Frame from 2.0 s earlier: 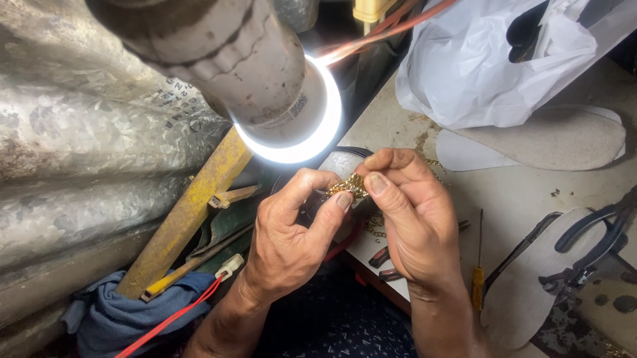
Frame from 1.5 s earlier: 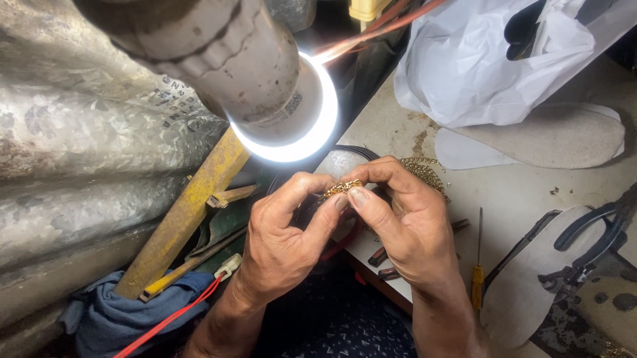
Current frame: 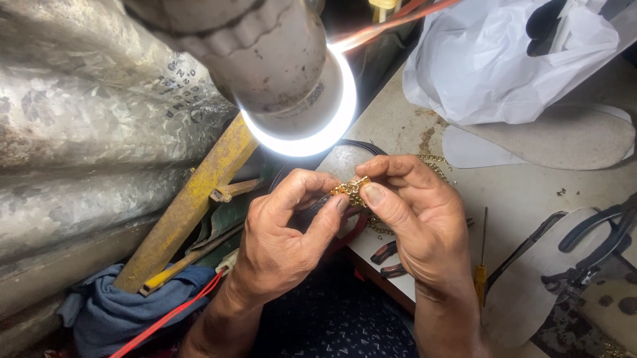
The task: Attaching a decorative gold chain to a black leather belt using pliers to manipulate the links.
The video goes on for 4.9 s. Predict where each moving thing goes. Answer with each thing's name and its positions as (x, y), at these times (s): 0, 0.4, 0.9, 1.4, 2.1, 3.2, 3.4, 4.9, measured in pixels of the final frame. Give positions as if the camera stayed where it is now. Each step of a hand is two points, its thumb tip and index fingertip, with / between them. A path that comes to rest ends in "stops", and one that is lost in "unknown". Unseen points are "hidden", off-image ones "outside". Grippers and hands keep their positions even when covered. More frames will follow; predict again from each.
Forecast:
black leather belt: (289, 174) (287, 175) (287, 174) (284, 175) (295, 188) (339, 198) (317, 194) (278, 182)
gold chain: (350, 189) (358, 185) (364, 184) (357, 188) (368, 184) (357, 192) (355, 192) (346, 193)
needle-nose pliers with black and orange handles: (388, 261) (388, 261) (388, 261) (388, 261) (388, 261) (455, 241) (459, 235) (298, 248)
left hand: (342, 202)/(336, 190) (347, 202)/(340, 192) (349, 201)/(349, 191) (345, 201)/(342, 186) (353, 247)/(342, 249) (405, 271)/(398, 267) (400, 256)/(397, 257) (308, 265)/(279, 283)
right hand: (367, 191)/(367, 174) (360, 193)/(367, 172) (372, 190)/(376, 169) (371, 190)/(371, 171) (383, 181)/(391, 158) (366, 190)/(366, 169) (364, 187)/(366, 168) (358, 194)/(363, 173)

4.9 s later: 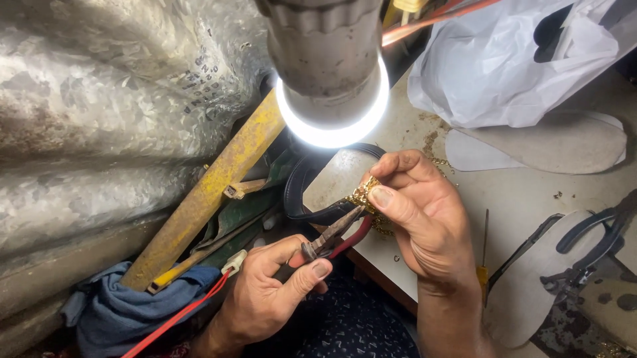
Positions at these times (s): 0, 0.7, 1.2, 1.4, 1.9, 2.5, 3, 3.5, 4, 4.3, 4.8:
gold chain: (364, 192) (357, 191) (356, 190) (357, 196) (354, 198) (342, 193) (337, 208) (353, 194) stops
needle-nose pliers with black and orange handles: (317, 247) (310, 239) (309, 241) (307, 243) (306, 244) (296, 243) (295, 247) (300, 246) stops
left hand: (325, 263)/(296, 282) (317, 255)/(284, 277) (314, 258)/(286, 277) (313, 262)/(285, 283) (313, 262)/(283, 281) (301, 257)/(275, 279) (300, 265)/(268, 283) (304, 268)/(282, 288) (305, 265)/(293, 291) (305, 262)/(288, 288) (308, 261)/(280, 281)
right hand: (377, 193)/(381, 173) (371, 193)/(377, 176) (364, 192)/(371, 169) (367, 192)/(366, 169) (365, 198)/(365, 177) (357, 201)/(348, 197) (348, 215)/(349, 202) (365, 195)/(367, 178) (363, 199)/(368, 184) (360, 201)/(368, 185) (367, 198)/(363, 187)

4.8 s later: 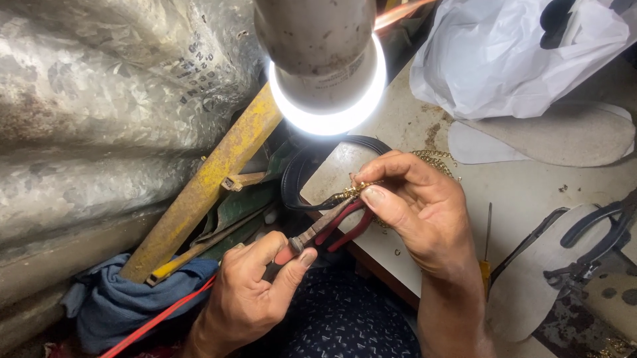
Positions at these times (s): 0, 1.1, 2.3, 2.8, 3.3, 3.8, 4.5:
black leather belt: (294, 175) (299, 174) (301, 173) (299, 173) (302, 174) (302, 172) (326, 158)
gold chain: (353, 190) (350, 205) (357, 195) (354, 202) (361, 203) (362, 204) (340, 186)
needle-nose pliers with black and orange handles: (304, 238) (313, 243) (301, 248) (309, 243) (312, 246) (314, 247) (303, 217)
left hand: (308, 255)/(280, 275) (305, 262)/(310, 277) (306, 266)/(310, 282) (310, 263)/(297, 291) (325, 264)/(280, 276) (328, 265)/(283, 277) (307, 238)/(303, 256)
right hand: (368, 191)/(364, 180) (364, 203)/(352, 191) (367, 198)/(372, 188) (365, 206)/(369, 194) (376, 200)/(373, 191) (378, 199)/(370, 190) (353, 235)/(375, 247)

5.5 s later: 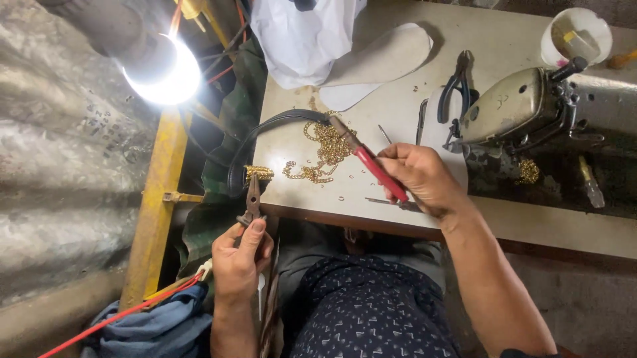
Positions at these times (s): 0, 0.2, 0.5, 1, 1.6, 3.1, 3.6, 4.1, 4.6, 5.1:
black leather belt: (251, 139) (251, 139) (242, 137) (235, 140) stops
gold chain: (261, 173) (261, 173) (296, 167) (307, 171) (310, 175) (316, 186) (319, 191) stops
needle-nose pliers with black and orange handles: (252, 209) (264, 202) (278, 200) (282, 210) (285, 212) (297, 221) (299, 224) (300, 227) (299, 223) (298, 218)
red-handled combination pliers: (368, 159) (388, 156) (365, 157) (319, 129) (315, 135) (274, 111) (269, 108) (273, 111) (284, 120) (284, 116)
left hand: (261, 220)/(263, 242) (273, 216)/(270, 241) (286, 212)/(275, 238) (289, 222)/(258, 241) (293, 223)/(259, 242) (296, 232)/(289, 252) (297, 236)/(291, 254) (298, 238)/(293, 255) (299, 233)/(294, 253) (303, 228)/(290, 248)
right hand: (381, 165)/(378, 164) (402, 167)/(384, 157) (394, 165)/(384, 165) (373, 182)/(383, 177) (367, 190)/(377, 177) (359, 157)/(378, 161) (357, 155)/(375, 156) (363, 150)/(378, 156) (365, 159)/(381, 163) (364, 172)/(378, 167)

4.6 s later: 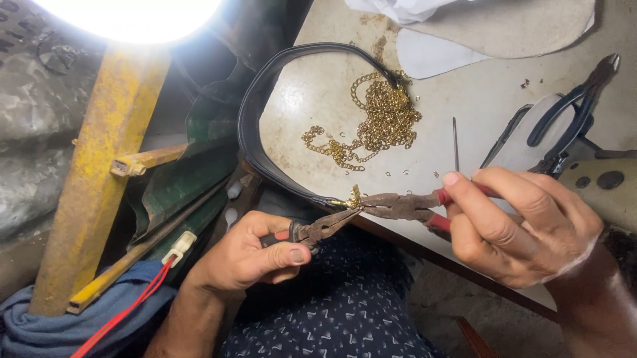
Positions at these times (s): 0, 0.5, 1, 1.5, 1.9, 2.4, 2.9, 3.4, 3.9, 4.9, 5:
black leather belt: (255, 94) (253, 94) (254, 86) (263, 82) (271, 79) (276, 85) (267, 83) (254, 88) (262, 88) (261, 89) (256, 90)
gold chain: (353, 198) (356, 195) (356, 208) (376, 177) (377, 183) (376, 188) (357, 163) (342, 147) (352, 128) (349, 168) (346, 167)
needle-nose pliers with black and orange handles: (311, 232) (313, 228) (335, 244) (311, 229) (314, 230) (307, 225) (275, 218) (261, 200) (288, 180) (285, 202) (283, 200)
red-handled combination pliers: (420, 208) (425, 209) (430, 222) (439, 195) (449, 211) (444, 220) (432, 202) (424, 185) (385, 248) (446, 118) (439, 118)
left hand: (309, 251)/(293, 268) (317, 249)/(291, 264) (332, 264)/(312, 276) (297, 243)/(274, 260) (293, 247)/(270, 238) (289, 244)/(262, 247) (255, 236)/(216, 204) (253, 233)/(217, 186) (257, 206)/(270, 198) (271, 217)/(287, 216) (264, 216)/(279, 216)
right hand: (439, 193)/(462, 210) (434, 215)/(457, 218) (440, 213)/(460, 228) (458, 195)/(474, 205) (474, 217)/(481, 227) (470, 218)/(486, 244) (451, 205)/(485, 237) (444, 186)/(486, 224) (411, 240)/(447, 259) (364, 171)/(391, 158) (360, 171)/(387, 152)

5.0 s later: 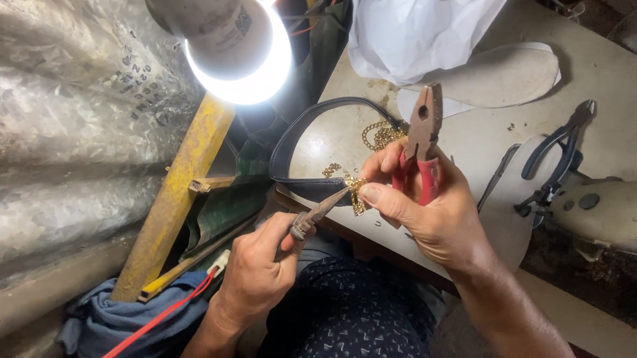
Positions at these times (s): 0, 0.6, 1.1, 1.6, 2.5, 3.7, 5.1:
black leather belt: (290, 134) (285, 137) (285, 135) (284, 133) (288, 133) (300, 141) (297, 151)
gold chain: (356, 191) (352, 190) (361, 193) (360, 194) (364, 188) (357, 185) (369, 199)
needle-nose pliers with black and orange handles: (307, 221) (303, 217) (301, 211) (301, 213) (299, 210) (297, 208) (316, 219)
red-handled combination pliers: (421, 149) (403, 142) (416, 138) (417, 137) (430, 143) (416, 171) (427, 202)
left hand: (290, 234)/(303, 234) (281, 230)/(297, 223) (284, 220)/(279, 183) (288, 225)/(267, 224) (284, 226)/(261, 236) (282, 224)/(263, 243) (304, 233)/(272, 261)
right hand: (365, 190)/(385, 176) (360, 185)/(372, 172) (370, 184)/(379, 166) (372, 186)/(377, 165) (377, 185)/(382, 162) (395, 188)/(397, 159) (433, 209)/(473, 228)

